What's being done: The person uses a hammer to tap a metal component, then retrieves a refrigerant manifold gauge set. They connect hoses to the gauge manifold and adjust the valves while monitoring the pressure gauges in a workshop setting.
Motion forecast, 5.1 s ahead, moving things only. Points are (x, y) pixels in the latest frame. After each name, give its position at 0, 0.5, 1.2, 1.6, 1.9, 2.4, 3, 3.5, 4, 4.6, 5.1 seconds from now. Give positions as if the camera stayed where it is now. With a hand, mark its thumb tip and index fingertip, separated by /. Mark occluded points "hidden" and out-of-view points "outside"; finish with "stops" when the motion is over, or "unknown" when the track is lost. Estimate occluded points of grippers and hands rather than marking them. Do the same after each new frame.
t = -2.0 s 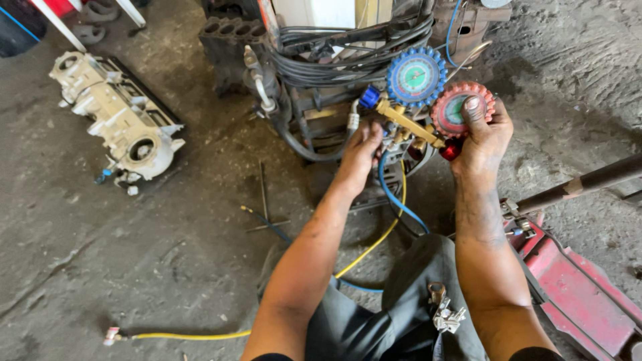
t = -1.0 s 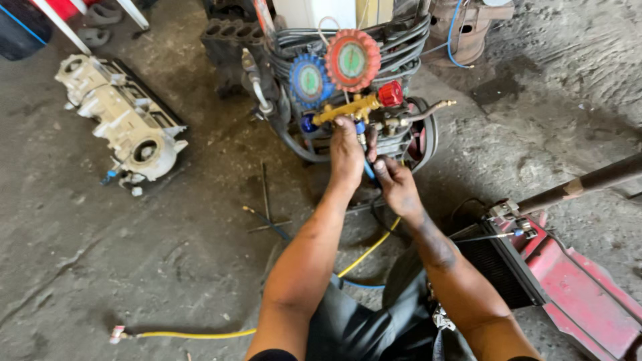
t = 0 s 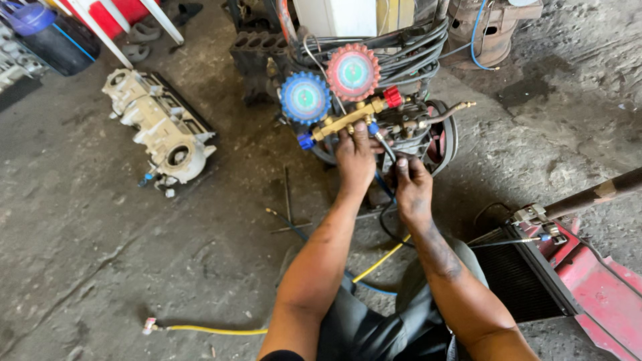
manifold gauge set with red and blue dials: (341, 104) (359, 109) (363, 116) (362, 113) (364, 115) (363, 116) (335, 129) (343, 107) (351, 8) (243, 74) (217, 76)
blue hose: (383, 188) (371, 288) (369, 292) (370, 292) (372, 294) (371, 293) (381, 283) (393, 264) (383, 182) (380, 244) (351, 189)
black hose: (384, 221) (378, 227) (372, 237) (371, 238) (372, 244) (371, 248) (378, 245) (384, 239) (420, 183) (355, 77) (319, 154)
left hand: (359, 125)/(360, 121) (378, 135)/(361, 125) (381, 136)/(370, 130) (380, 136)/(368, 130) (383, 137)/(371, 132) (381, 138)/(370, 132) (370, 151)/(353, 131) (359, 148)/(360, 125) (386, 91)/(389, 85) (299, 52)/(323, 42) (250, 76)/(275, 76)
right hand: (399, 159)/(392, 162) (397, 127)/(387, 122) (402, 128)/(388, 125) (399, 131)/(390, 126) (402, 133)/(389, 131) (397, 133)/(389, 128) (377, 124)/(374, 131) (381, 108)/(376, 112) (409, 24)/(389, 50) (365, 139)/(383, 111) (423, 242)/(422, 238)

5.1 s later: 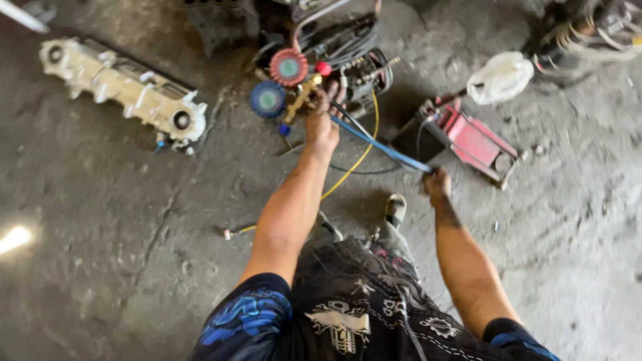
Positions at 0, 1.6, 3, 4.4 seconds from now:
manifold gauge set with red and blue dials: (292, 93) (287, 115) (278, 108) (271, 85)
blue hose: (386, 150) (414, 185) (343, 125) (315, 130)
black hose: (361, 130) (357, 157) (328, 135) (322, 106)
left hand: (319, 93)/(328, 85) (309, 127)/(311, 125) (299, 116)/(306, 112) (291, 94)/(291, 91)
right hand: (425, 169)/(423, 167) outside (310, 86)/(311, 90) (319, 69)/(327, 66)

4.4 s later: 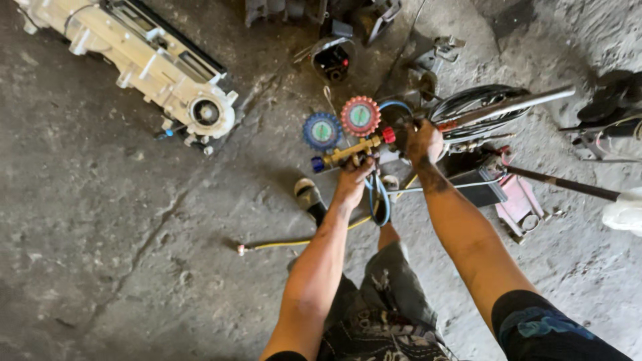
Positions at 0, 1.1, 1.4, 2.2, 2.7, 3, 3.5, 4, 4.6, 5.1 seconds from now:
manifold gauge set with red and blue dials: (348, 139) (356, 137) (355, 138) (360, 145) (364, 144) (355, 142) (346, 145) (344, 146) (337, 147) (435, 153)
blue hose: (384, 206) (380, 202) (379, 205) (374, 204) (376, 205) (373, 203) (367, 206) (367, 205) (361, 201) (413, 201)
black hose: (406, 192) (404, 190) (404, 191) (401, 191) (401, 188) (396, 190) (393, 193) (445, 192) (422, 195) (493, 210)
left hand: (372, 161)/(370, 154) (376, 162)/(374, 154) (374, 164)/(373, 157) (376, 169)/(376, 160) (375, 171)/(375, 162) (369, 170)/(369, 159) (361, 175)/(361, 166) (355, 181)/(353, 173) (348, 182)/(356, 177) (427, 187)/(433, 183)
right hand: (406, 125)/(414, 122) (404, 120)/(414, 116) (402, 125)/(413, 121) (404, 123)/(419, 118) (406, 123)/(418, 120) (403, 123)/(416, 121) (387, 126)/(397, 127) (390, 135)/(393, 138) (419, 132)/(422, 129) (450, 167)/(427, 177)

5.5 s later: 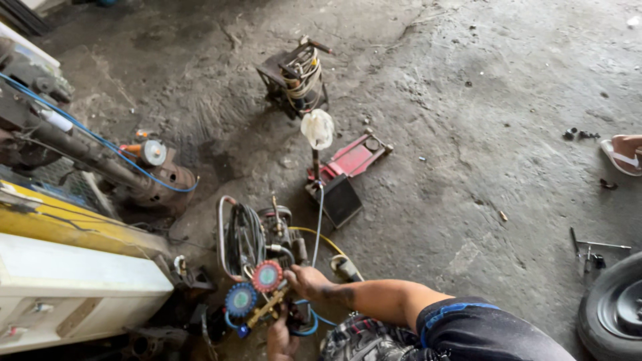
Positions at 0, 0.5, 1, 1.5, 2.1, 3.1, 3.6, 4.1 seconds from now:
manifold gauge set with red and blue dials: (260, 296) (267, 299) (272, 278) (268, 304) (254, 313) (261, 307) stops
blue hose: (313, 321) (341, 301) (315, 323) (310, 328) (312, 327) (319, 317) stops
black hose: (318, 236) (320, 241) (301, 285) (303, 294) (305, 298) (304, 273) stops
left hand: (284, 300)/(293, 296) (299, 305)/(297, 299) (263, 312)/(270, 306) (254, 334)/(258, 332) (276, 328)/(270, 323) (284, 316)/(281, 311) stops
right hand: (288, 277)/(293, 276) (279, 267)/(277, 269) (278, 248)/(273, 254) (263, 270)/(261, 279) (248, 275)/(246, 287) (386, 260)/(392, 264) stops

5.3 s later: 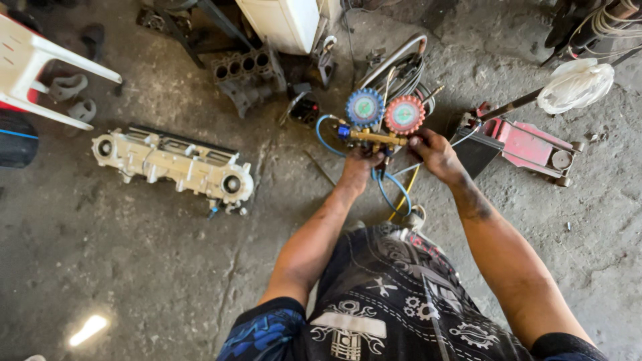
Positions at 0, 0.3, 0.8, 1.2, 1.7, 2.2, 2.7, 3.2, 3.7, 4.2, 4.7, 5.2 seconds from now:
manifold gauge set with red and blue dials: (380, 126) (381, 125) (379, 125) (381, 125) (384, 124) (386, 125) (386, 125) (379, 124) (378, 125) (378, 125) (396, 120) (396, 121)
blue hose: (397, 187) (400, 186) (398, 186) (399, 188) (400, 184) (400, 183) (403, 184) (402, 183) (400, 183) (402, 183) (412, 182) (407, 182)
black hose: (408, 168) (409, 169) (407, 171) (409, 172) (411, 169) (412, 165) (413, 167) (424, 161) (417, 164) (419, 169) stops
left hand: (382, 155)/(382, 143) (382, 155)/(383, 145) (381, 154)/(383, 144) (382, 154)/(382, 143) (385, 153)/(386, 141) (389, 153)/(392, 142) (387, 153)/(391, 143) (385, 151)/(385, 140) (384, 153)/(383, 143) (385, 152)/(386, 143) (369, 136)/(383, 135) (358, 119)/(363, 119)
right hand: (411, 140)/(410, 140) (408, 146)/(413, 137) (408, 145)/(413, 137) (408, 145)/(413, 137) (410, 140)/(419, 125) (401, 109)/(417, 91) (421, 99)/(417, 94) (448, 115)/(427, 123) (423, 134)/(419, 133) (419, 134)/(414, 130) (433, 127)/(426, 128) (433, 127)/(426, 128)

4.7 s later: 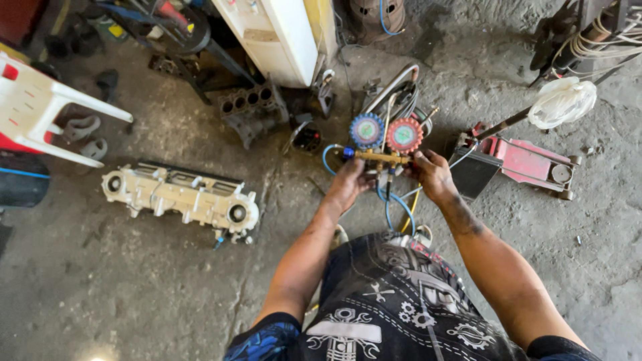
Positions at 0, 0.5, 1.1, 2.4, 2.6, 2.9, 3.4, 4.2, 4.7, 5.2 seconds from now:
manifold gauge set with red and blue dials: (383, 146) (383, 147) (383, 148) (375, 155) (376, 159) (378, 158) (388, 155) (391, 157) stops
blue hose: (402, 205) (398, 205) (398, 208) (392, 207) (391, 208) (390, 209) (405, 210) (413, 212) (410, 212) (407, 212)
black hose: (412, 192) (411, 192) (416, 194) (444, 160) (440, 156) (445, 158) (419, 199) (472, 163) (465, 156) (467, 158)
left hand: (358, 162)/(372, 161) (347, 147)/(352, 147) (348, 152)/(349, 150) (342, 152)/(348, 155) (344, 154)/(350, 156) (346, 155)/(351, 157) (356, 157)/(359, 158) (359, 157)/(364, 159) stops
right hand: (418, 152)/(412, 153) (418, 151)/(412, 153) (418, 147)/(411, 148) (408, 162)/(403, 163) (409, 166)/(403, 162) (413, 162)/(407, 160) (421, 154)/(416, 155) (427, 157)/(420, 160) stops

